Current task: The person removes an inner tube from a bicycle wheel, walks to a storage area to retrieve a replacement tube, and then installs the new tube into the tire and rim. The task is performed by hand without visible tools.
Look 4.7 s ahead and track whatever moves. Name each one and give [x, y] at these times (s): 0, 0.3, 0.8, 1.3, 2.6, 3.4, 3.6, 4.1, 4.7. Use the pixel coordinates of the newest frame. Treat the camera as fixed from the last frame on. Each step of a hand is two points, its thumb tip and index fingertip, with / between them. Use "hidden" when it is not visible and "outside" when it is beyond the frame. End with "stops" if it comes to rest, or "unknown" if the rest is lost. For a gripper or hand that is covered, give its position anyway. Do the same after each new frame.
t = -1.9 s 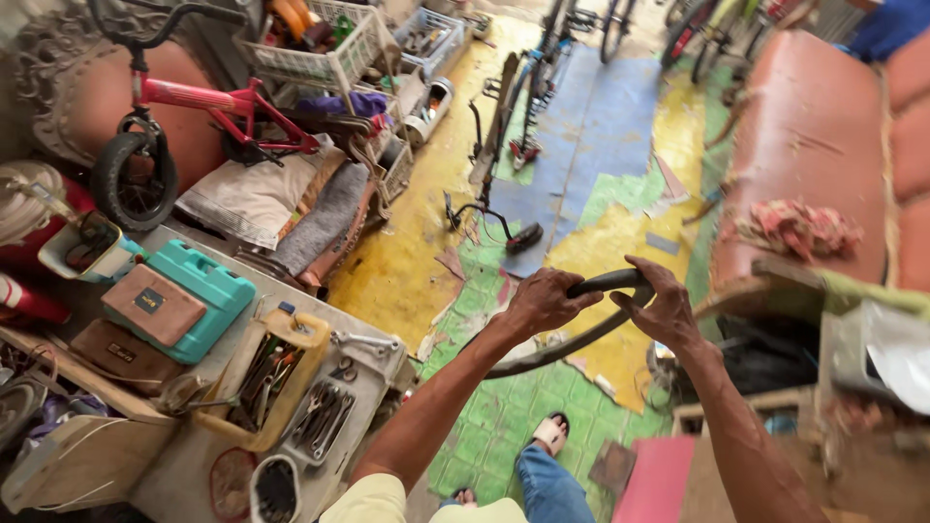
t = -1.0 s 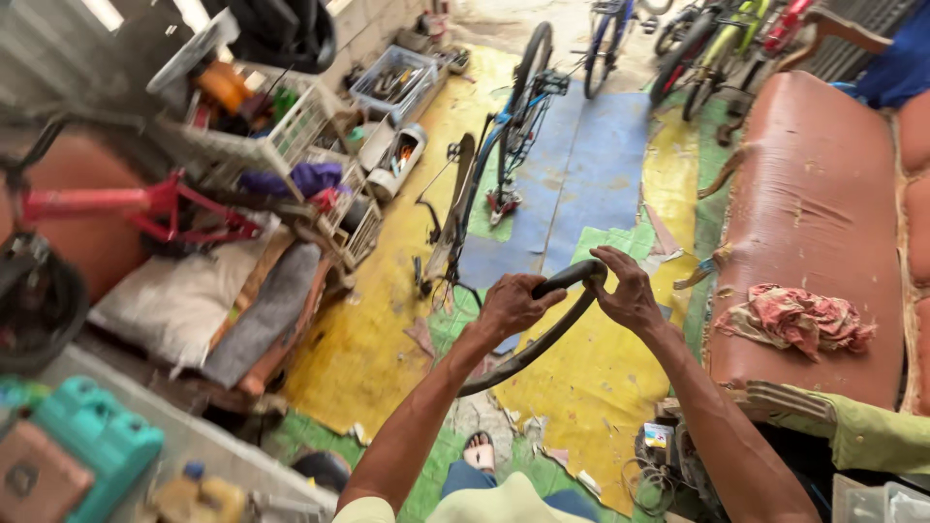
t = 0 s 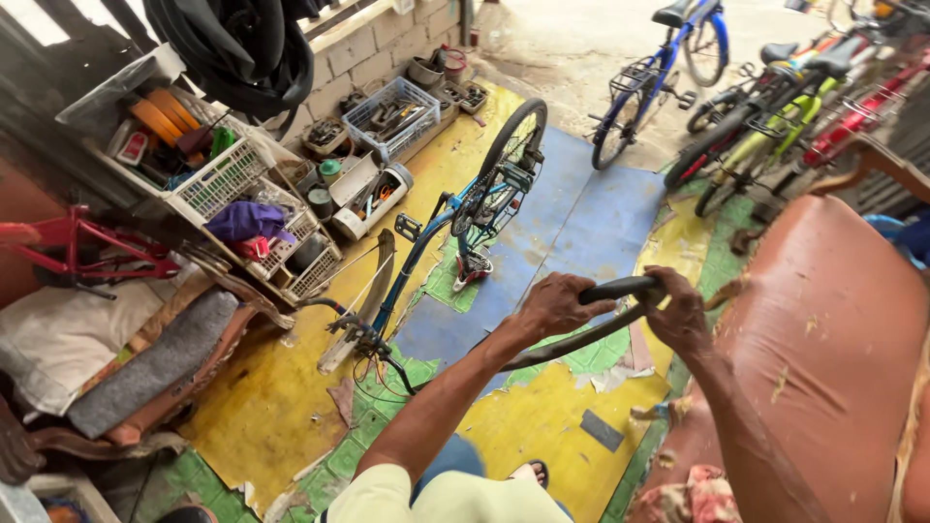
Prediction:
inflated black inner tube: [625, 288] [665, 248] [692, 175] [691, 121] outside outside outside outside outside
left hand: [614, 306]/[594, 304] [658, 265]/[636, 262] [686, 182]/[660, 187] [690, 125]/[666, 135] outside/[602, 1] outside outside outside outside
right hand: [641, 289]/[648, 269] [680, 250]/[693, 234] [706, 180]/[720, 169] [709, 125]/[717, 112] outside outside outside outside outside

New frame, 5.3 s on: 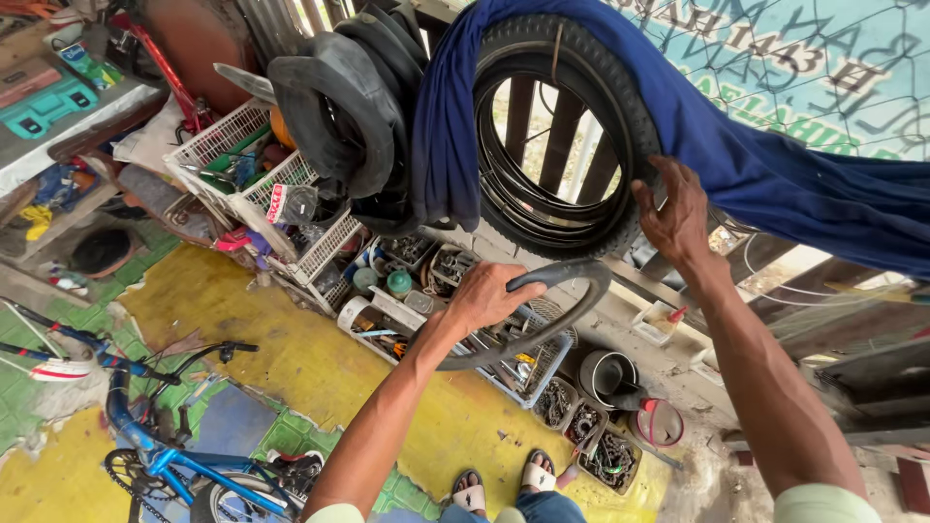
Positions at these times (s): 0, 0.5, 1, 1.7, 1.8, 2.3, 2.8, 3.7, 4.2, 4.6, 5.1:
inflated black inner tube: [567, 272] [584, 258] [578, 247] [546, 231] [544, 230] [552, 219] [529, 174] [364, 103] [392, 28] [395, 46] [395, 46]
knobby black bicycle tire: [632, 131] [632, 131] [605, 105] [639, 116] [644, 122] [645, 151] [651, 116] [651, 116] [651, 116] [651, 116] [642, 153]
dark blue cloth: [705, 138] [723, 95] [711, 114] [721, 113] stops
left hand: [542, 290]/[523, 293] [564, 288]/[539, 279] [559, 286]/[531, 274] [505, 254]/[514, 240] [503, 255]/[513, 239] [507, 246]/[511, 228] [526, 213]/[519, 200] [317, 122]/[292, 96] [341, 137]/[331, 108] [386, 155]/[377, 139] [535, 113]/[529, 101]
right hand: [639, 180]/[655, 155] [639, 117]/[684, 80] [585, 104]/[621, 47] [613, 73]/[619, 18] [614, 71]/[618, 15] [605, 92]/[622, 42] [538, 205]/[545, 183] [407, 162]/[417, 179] [396, 99]/[409, 98] [414, 127]/[427, 111] [602, 105]/[626, 45]

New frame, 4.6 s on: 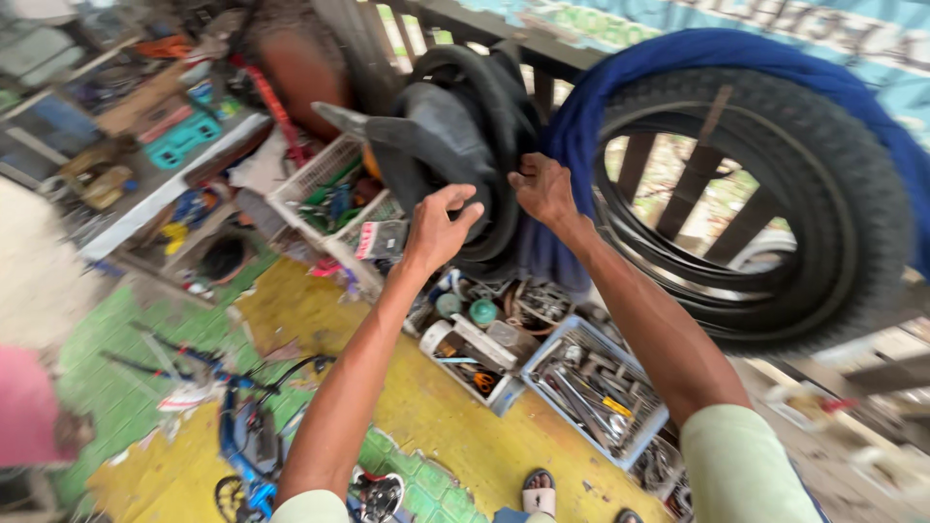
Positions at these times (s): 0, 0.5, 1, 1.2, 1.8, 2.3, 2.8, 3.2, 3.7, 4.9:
knobby black bicycle tire: [850, 182] [811, 228] [840, 205] [891, 241] [711, 150] [716, 214] [694, 269] [695, 251] [692, 248] [617, 357]
dark blue cloth: [857, 102] [857, 102] [857, 102] [857, 102] [907, 214] [903, 220] [920, 257] [929, 246] outside outside
left hand: [480, 205]/[471, 186] [661, 159]/[652, 141] [694, 104]/[690, 103] [703, 102]/[696, 103] [579, 162]/[543, 108] [547, 109]/[546, 96] [627, 51]/[613, 47] [684, 257]/[680, 188] [646, 242]/[633, 221] [573, 329]/[598, 311]
right hand: [511, 169]/[526, 149] [761, 159]/[811, 87] [775, 106]/[817, 68] [774, 71]/[820, 39] [729, 192]/[769, 139] [758, 275]/[794, 231] [746, 314]/[766, 282] [736, 295]/[750, 253] [756, 203]/[788, 151] [685, 248]/[687, 234]

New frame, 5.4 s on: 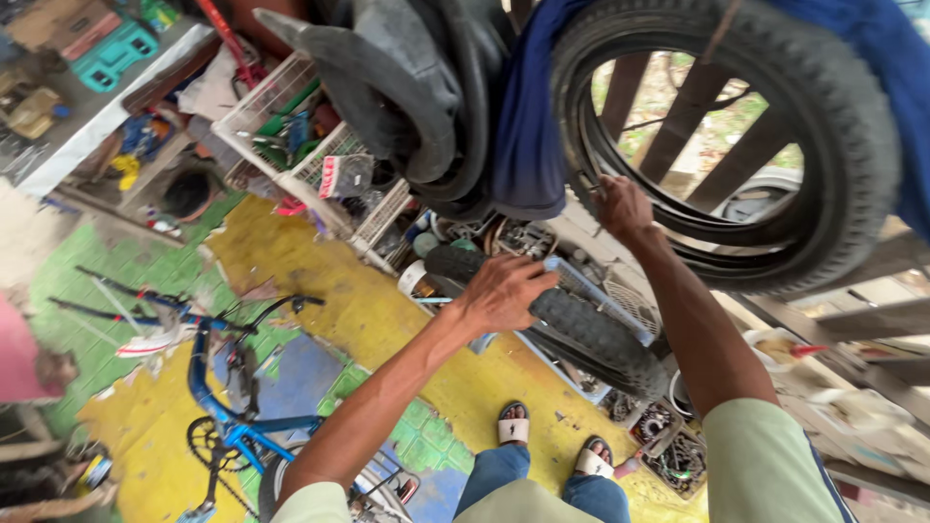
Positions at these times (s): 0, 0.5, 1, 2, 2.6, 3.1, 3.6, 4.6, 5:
knobby black bicycle tire: [567, 320] [569, 308] [573, 280] [553, 273] [557, 299] [550, 300] [535, 307] [571, 310] [617, 297]
flat dusty inner tube: [584, 182] [587, 197] [585, 216] [574, 233] [592, 270] [588, 277] [578, 295] [637, 283] [676, 243]
left hand: [529, 301]/[554, 276] [534, 292]/[562, 271] [537, 269]/[565, 245] [522, 266]/[531, 253] [515, 291]/[517, 276] [518, 295]/[517, 277] [497, 305]/[520, 280] [529, 307]/[560, 275] [581, 294]/[611, 273]
right hand: [592, 191]/[599, 178] [589, 185]/[600, 191] [606, 182]/[606, 185] [589, 220]/[591, 216] [689, 290]/[675, 298] [696, 270]/[689, 285] [650, 289]/[655, 292] [678, 247]/[676, 251] [677, 247]/[667, 251]

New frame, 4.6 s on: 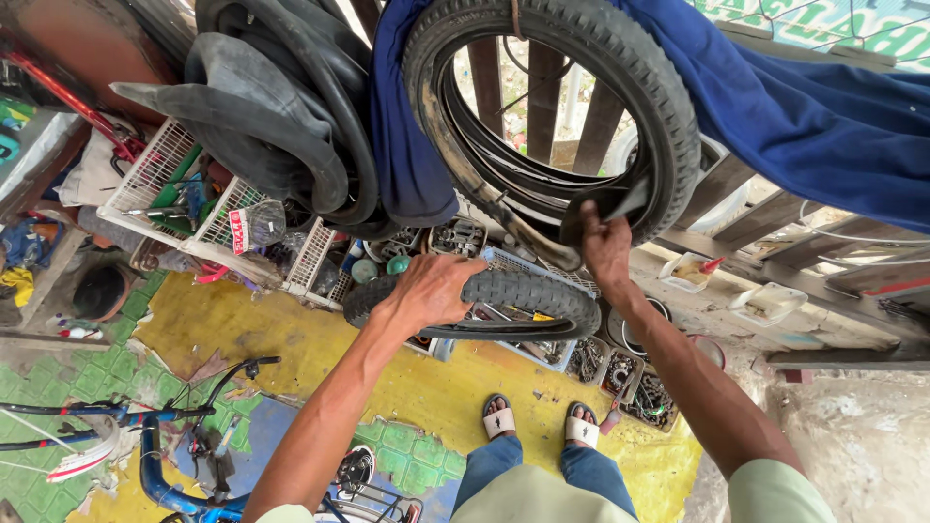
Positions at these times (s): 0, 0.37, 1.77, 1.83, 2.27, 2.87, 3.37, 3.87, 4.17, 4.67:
knobby black bicycle tire: [501, 291] [537, 266] [625, 247] [624, 247] [605, 260] [499, 292] [501, 286] [474, 255] [443, 229] [391, 74]
worn black bicycle tire: [647, 80] [647, 80] [647, 80] [647, 80] [643, 50] [752, 126] [754, 110] [771, 91] [778, 79] [790, 67]
flat dusty inner tube: [559, 250] [576, 204] [496, 221] [499, 223] [615, 187] [507, 188] [494, 173] [436, 141] [401, 123] [363, 141]
left hand: [464, 299]/[483, 262] [506, 273]/[526, 246] [584, 262]/[600, 223] [583, 264]/[599, 227] [562, 267]/[583, 234] [476, 303]/[484, 269] [463, 294]/[473, 261] [416, 277]/[412, 226] [372, 260]/[366, 207] [318, 132]/[283, 80]
right hand: [582, 207]/[585, 211] [575, 207]/[572, 214] [653, 136]/[698, 103] [630, 130]/[693, 68] [628, 52]/[659, 21] outside outside [655, 7]/outside [656, 6]/outside outside

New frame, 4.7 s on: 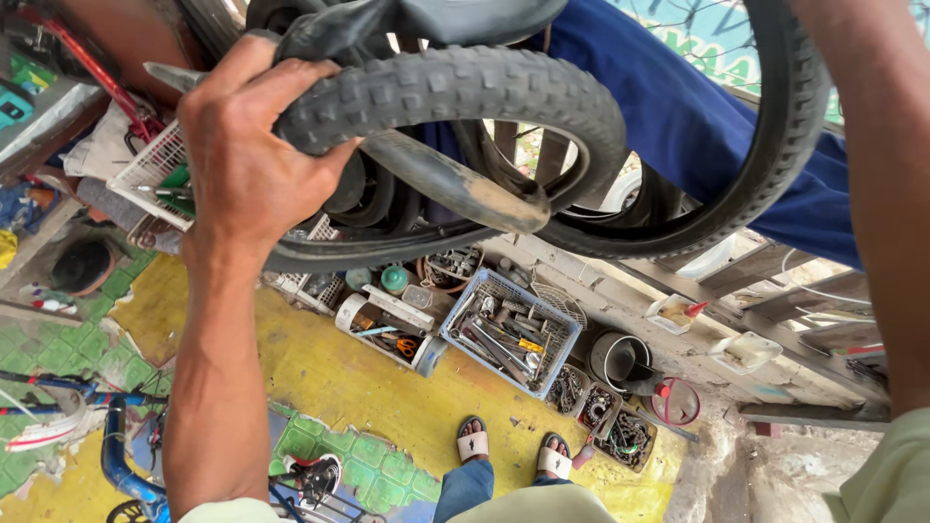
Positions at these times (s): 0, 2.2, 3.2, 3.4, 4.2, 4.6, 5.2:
knobby black bicycle tire: [436, 87] [515, 195] [507, 220] [522, 227] [586, 224] [582, 212] [635, 90]
worn black bicycle tire: [785, 131] [678, 153] [683, 104] stops
flat dusty inner tube: [392, 145] [578, 182] [595, 204] [615, 214] [715, 130] [770, 351] [774, 400]
left hand: [360, 129]/[340, 78] [478, 197]/[497, 169] [468, 221]/[474, 202] [476, 229]/[488, 201] [511, 220]/[534, 181] [519, 202]/[543, 163] [556, 27]/outside
right hand: [671, 48]/[708, 6] [577, 35]/[569, 26] [669, 324]/[661, 312] [724, 338]/[711, 328] [929, 334]/[926, 323] outside [897, 428]/[906, 415]

